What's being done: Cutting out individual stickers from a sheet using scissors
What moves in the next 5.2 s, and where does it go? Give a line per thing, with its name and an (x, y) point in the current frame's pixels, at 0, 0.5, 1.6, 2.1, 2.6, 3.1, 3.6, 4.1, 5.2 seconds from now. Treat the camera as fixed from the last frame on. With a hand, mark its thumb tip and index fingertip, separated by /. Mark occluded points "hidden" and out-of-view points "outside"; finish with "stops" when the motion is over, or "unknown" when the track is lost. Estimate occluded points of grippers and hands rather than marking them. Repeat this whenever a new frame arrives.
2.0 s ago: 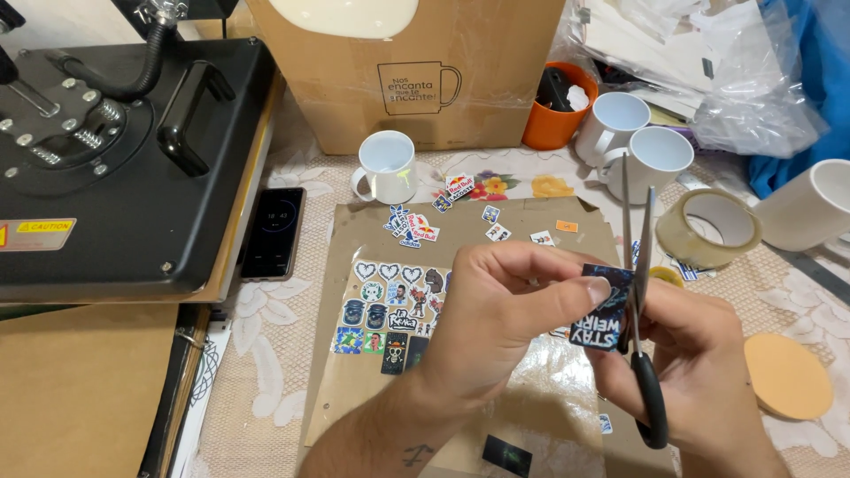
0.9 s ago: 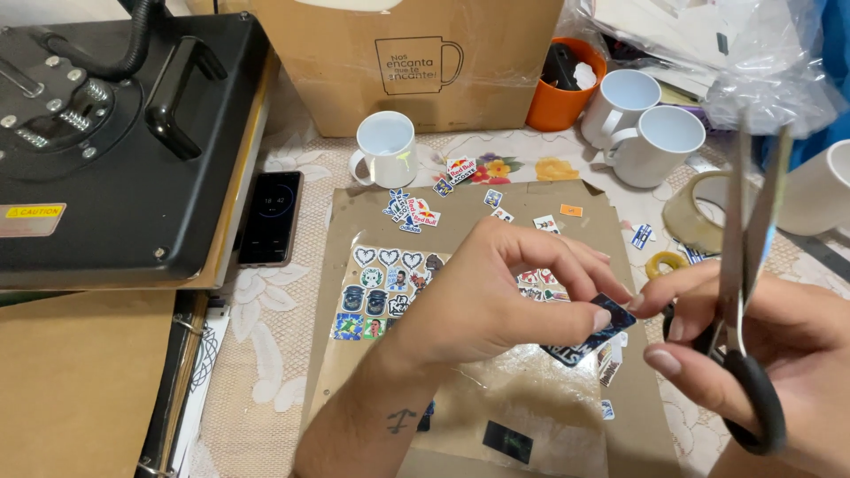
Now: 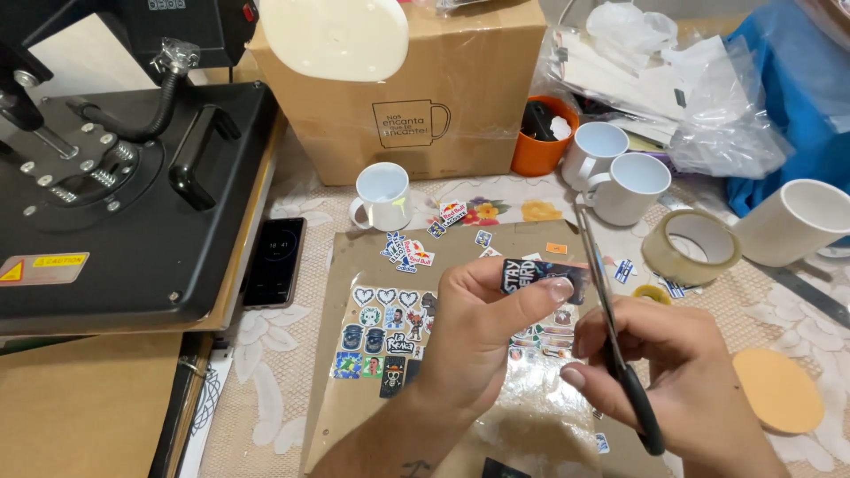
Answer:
black-handled scissors: (611, 325) (605, 328) (611, 332) (604, 336) (601, 334) (691, 352) (670, 375) (685, 366) (633, 312)
dark 'Stay Weird' sticker: (542, 280) (546, 286) (548, 281) (543, 268) (541, 265) (507, 345) (461, 393) (422, 434) (422, 434)
black sticker with green motif: (505, 470) (505, 470) (505, 470) (505, 470) (505, 470) (505, 470) (505, 470) outside (570, 321)
left hand: (565, 289)/(565, 275) (567, 292)/(570, 285) (569, 291)/(569, 285) (559, 283)/(557, 279) (554, 281)/(555, 273) (499, 371)/(482, 365) outside/(474, 448) outside (566, 312)/(563, 311)
right hand: (563, 368)/(588, 359) (563, 355)/(585, 366) (576, 362)/(591, 369) (578, 372)/(594, 378) (578, 373)/(591, 378) (636, 387)/(663, 396) (624, 417)/(656, 425) (639, 403)/(672, 418) (566, 343)/(594, 343)

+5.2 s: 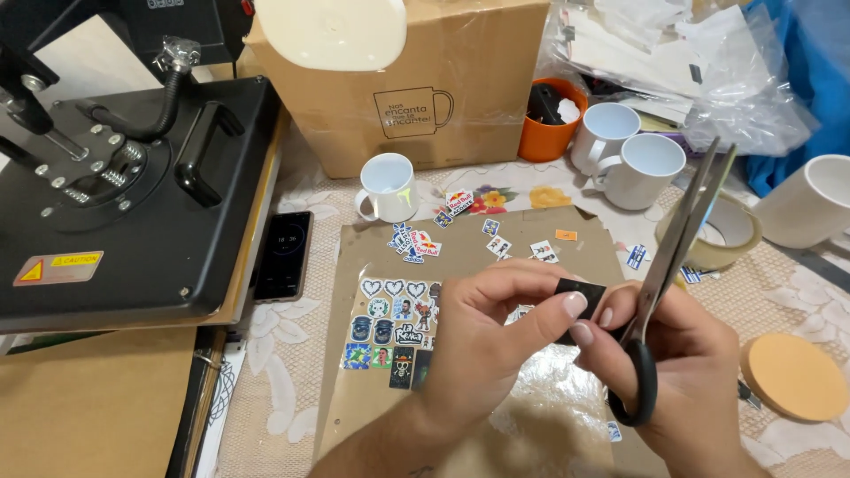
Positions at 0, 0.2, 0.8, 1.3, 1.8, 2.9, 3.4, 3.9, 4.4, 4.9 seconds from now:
black-handled scissors: (648, 299) (605, 323) (588, 329) (589, 323) (597, 331) (633, 305) (621, 311) (592, 321) stops
black sticker with green motif: (579, 309) (537, 313) (528, 316) (530, 312) (518, 308) (527, 317) (533, 285) (519, 283) (519, 282) (510, 271)
left hand: (577, 300)/(574, 299) (549, 291)/(556, 290) (551, 298)/(555, 301) (557, 295)/(559, 298) (551, 293)/(553, 299) (567, 325)/(559, 324) (567, 291)/(579, 278) (558, 287)/(562, 303) (560, 286)/(561, 307) (553, 281)/(563, 271)
right hand: (578, 332)/(607, 331) (546, 361)/(578, 354) (550, 358)/(538, 298) (560, 355)/(540, 286) (569, 362)/(586, 369) (575, 343)/(607, 341) (559, 338)/(593, 346) (544, 343)/(567, 348) stops

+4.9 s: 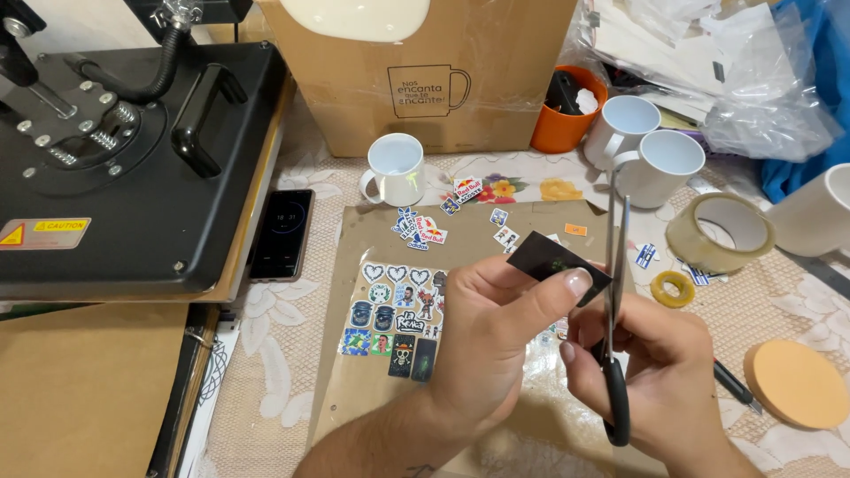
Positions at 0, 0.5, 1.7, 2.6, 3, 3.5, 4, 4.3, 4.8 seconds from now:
black-handled scissors: (611, 323) (603, 321) (628, 311) (748, 288) (598, 325) (610, 323) (611, 323) (607, 323) (600, 326)
black sticker with green motif: (559, 268) (555, 261) (551, 256) (580, 275) (563, 265) (581, 283) (576, 278) (567, 272) (562, 255)
left hand: (583, 279)/(593, 270) (575, 273)/(590, 264) (572, 266)/(587, 252) (600, 288)/(608, 278) (582, 275)/(580, 310) (599, 289)/(612, 299) (594, 287)/(575, 335) (590, 281)/(586, 318) (580, 270)/(592, 274)
right hand: (565, 345)/(587, 354) (556, 351)/(579, 356) (569, 345)/(595, 340) (644, 302)/(693, 315) (546, 346)/(576, 355) (551, 338)/(562, 310) (561, 340)/(583, 354) (563, 343)/(588, 356) (562, 350)/(581, 357)

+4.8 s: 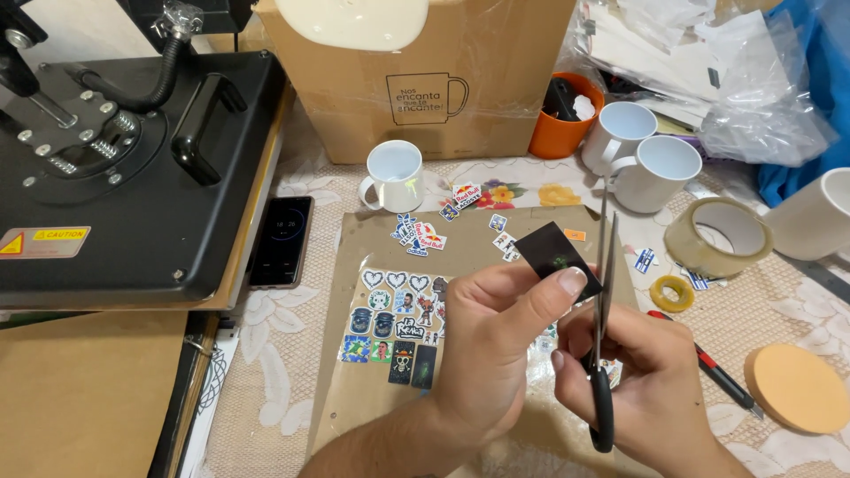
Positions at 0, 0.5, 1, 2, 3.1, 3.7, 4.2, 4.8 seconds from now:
black-handled scissors: (598, 332) (592, 333) (652, 317) (607, 328) (776, 354) (679, 456) (668, 432) (664, 398)
black sticker with green motif: (558, 263) (556, 257) (567, 262) (579, 319) (582, 313) outside stops
left hand: (576, 277)/(589, 282) (572, 272)/(585, 272) (581, 281)/(585, 273) (595, 293)/(599, 289) (595, 321)/(619, 301) outside/(686, 425) (553, 273)/(568, 247) (623, 448)/(639, 413)
right hand: (561, 356)/(579, 364) (557, 360)/(571, 370) (574, 348)/(605, 355) (572, 356)/(560, 316) (799, 454)/(725, 354) outside outside/(637, 421) (667, 379)/(663, 358)

